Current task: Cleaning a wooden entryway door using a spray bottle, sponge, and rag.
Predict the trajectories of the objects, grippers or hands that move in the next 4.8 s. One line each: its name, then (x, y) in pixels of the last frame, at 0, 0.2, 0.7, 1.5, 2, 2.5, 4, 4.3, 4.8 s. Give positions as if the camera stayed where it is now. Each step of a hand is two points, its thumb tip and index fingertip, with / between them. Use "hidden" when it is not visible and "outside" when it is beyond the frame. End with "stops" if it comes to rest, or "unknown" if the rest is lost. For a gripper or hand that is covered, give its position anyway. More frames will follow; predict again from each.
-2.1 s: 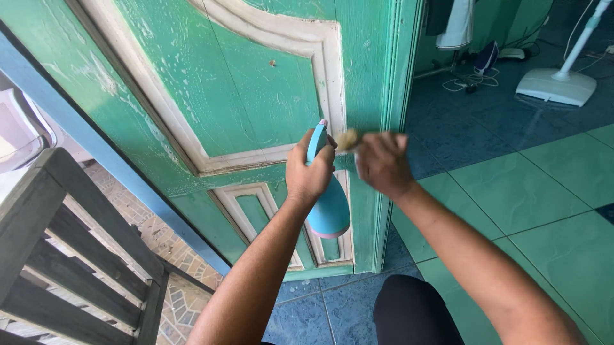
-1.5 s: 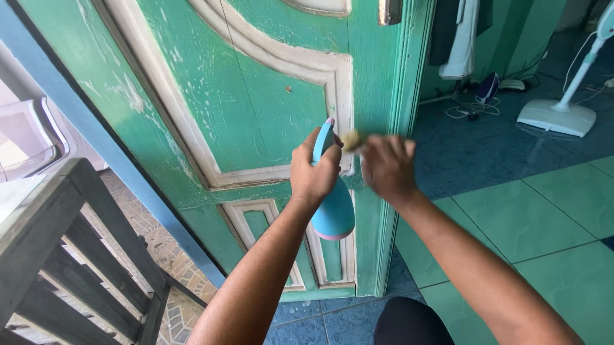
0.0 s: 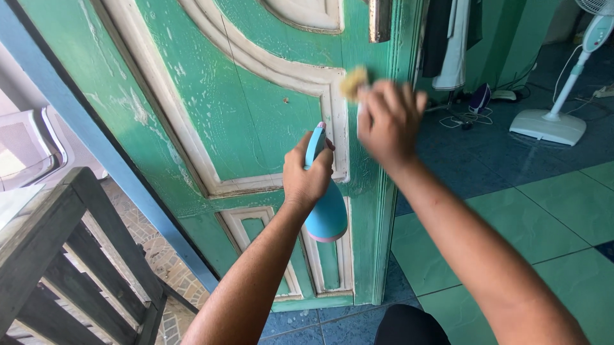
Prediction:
blue spray bottle: (324, 195) (322, 205) (316, 203) (312, 197) (311, 204) (265, 221) (218, 287) (206, 294) (213, 280)
yellow sponge: (354, 83) (341, 173) (341, 166) (344, 100) (348, 127) (296, 149) (241, 208) (235, 217) (204, 203)
left hand: (327, 153)/(329, 148) (328, 161)/(329, 156) (320, 160)/(322, 155) (317, 154)/(319, 150) (313, 162)/(316, 157) (259, 179)/(264, 176) (210, 248)/(212, 242) (197, 256)/(203, 254) (199, 240)/(204, 235)
right hand: (368, 108)/(364, 99) (356, 174)/(351, 169) (359, 172)/(354, 164) (360, 116)/(355, 108) (361, 138)/(359, 134) (312, 155)/(306, 148) (260, 215)/(255, 212) (247, 222)/(242, 220) (221, 203)/(213, 202)

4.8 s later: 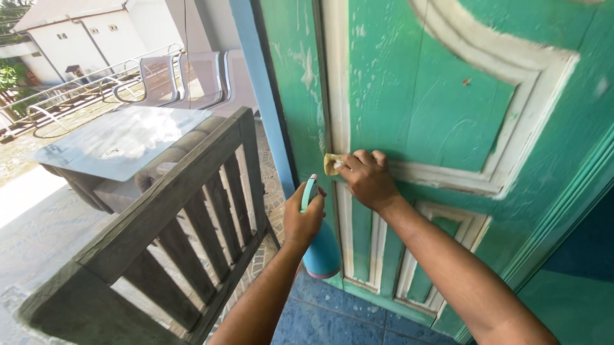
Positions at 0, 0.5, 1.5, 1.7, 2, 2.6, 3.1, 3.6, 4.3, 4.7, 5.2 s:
blue spray bottle: (318, 236) (348, 158) outside outside outside outside outside outside outside outside outside
yellow sponge: (332, 164) (346, 56) outside outside outside outside outside outside outside outside outside
left hand: (318, 195)/(323, 193) (349, 112)/(350, 106) outside outside outside outside outside outside outside outside outside
right hand: (347, 170)/(340, 166) (363, 63)/(359, 62) outside outside outside outside outside outside outside outside outside

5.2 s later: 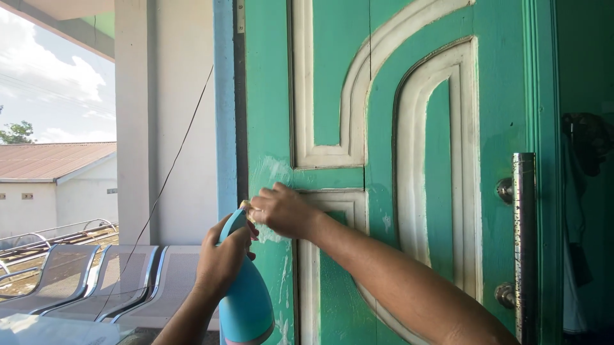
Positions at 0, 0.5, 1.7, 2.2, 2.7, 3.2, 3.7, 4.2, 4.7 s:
blue spray bottle: (243, 287) (248, 285) (243, 292) (250, 319) outside outside outside outside outside
yellow sponge: (246, 206) (256, 186) (249, 222) (255, 219) (261, 231) (251, 273) (256, 339) outside outside
left hand: (246, 236)/(253, 232) (252, 236)/(251, 216) (245, 239)/(250, 232) (251, 266)/(254, 258) (251, 312)/(257, 305) (240, 311)/(245, 306) outside/(244, 329) outside outside
right hand: (257, 203)/(255, 206) (265, 191)/(267, 191) (258, 223)/(256, 219) (266, 223)/(266, 222) (270, 240)/(269, 239) (264, 277)/(259, 275) (268, 340)/(261, 334) outside outside

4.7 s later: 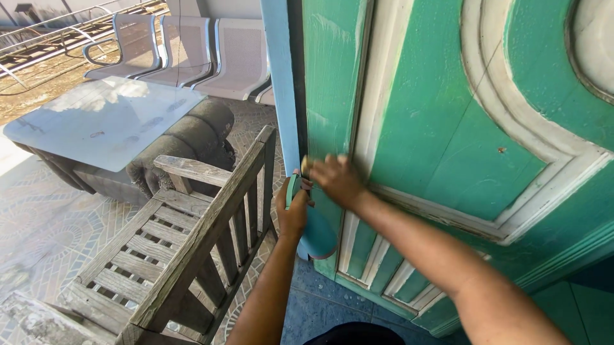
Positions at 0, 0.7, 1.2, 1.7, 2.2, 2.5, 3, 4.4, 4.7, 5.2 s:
blue spray bottle: (313, 222) (313, 180) (335, 129) (369, 76) (401, 59) (429, 67) (466, 44) (494, 45) (493, 57) (559, 31)
yellow sponge: (306, 166) (314, 143) outside outside outside outside outside outside outside outside
left hand: (303, 191)/(306, 183) (300, 147)/(299, 111) (328, 74)/(338, 55) (357, 2)/outside outside outside outside outside outside outside
right hand: (320, 175)/(311, 169) (333, 141)/(330, 142) outside outside outside outside outside outside outside outside

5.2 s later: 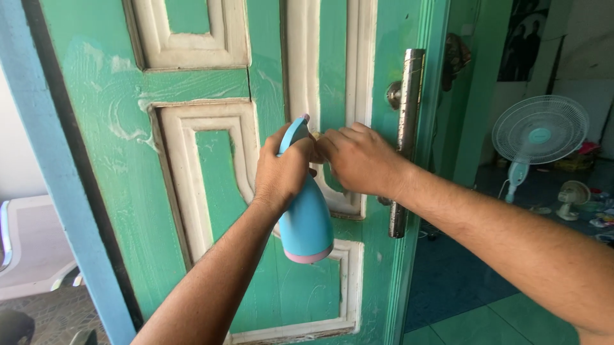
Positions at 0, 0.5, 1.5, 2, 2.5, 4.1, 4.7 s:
blue spray bottle: (303, 200) (315, 187) (323, 204) (288, 270) (238, 299) (169, 242) (165, 305)
yellow sponge: (317, 141) (326, 116) (336, 108) (310, 164) (248, 188) hidden (166, 190)
left hand: (307, 143)/(307, 130) (318, 130)/(327, 116) (322, 146)/(333, 137) (277, 216)/(284, 193) (222, 246)/(225, 224) (154, 190)/(167, 182) (153, 249)/(156, 224)
right hand: (336, 142)/(326, 135) (349, 125)/(337, 113) (357, 133)/(348, 114) (325, 191)/(314, 174) (265, 197)/(259, 190) unknown

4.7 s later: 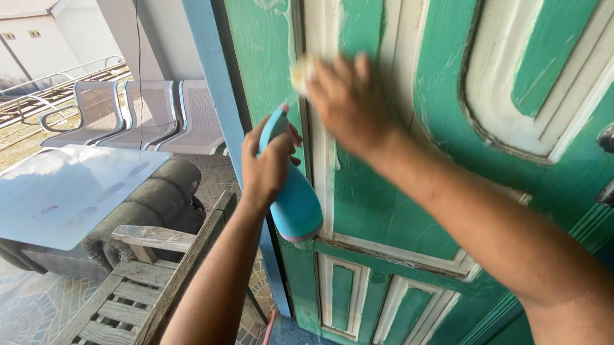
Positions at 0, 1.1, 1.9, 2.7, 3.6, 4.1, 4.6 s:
blue spray bottle: (291, 187) (348, 156) (341, 191) (309, 254) (283, 283) (344, 273) (377, 282)
yellow sponge: (301, 75) (386, 29) (372, 55) (332, 182) (287, 239) (375, 213) (446, 230)
left hand: (285, 133)/(289, 110) (347, 94)/(359, 82) (337, 142)/(346, 130) (307, 224)/(309, 214) (278, 260)/(276, 243) (345, 251)/(349, 237) (379, 262)/(382, 249)
right hand: (316, 92)/(312, 84) (416, 30)/(407, 23) (398, 61)/(386, 51) (338, 196)/(332, 190) (296, 247)/(286, 239) (386, 224)/(380, 216) (442, 245)/(448, 235)

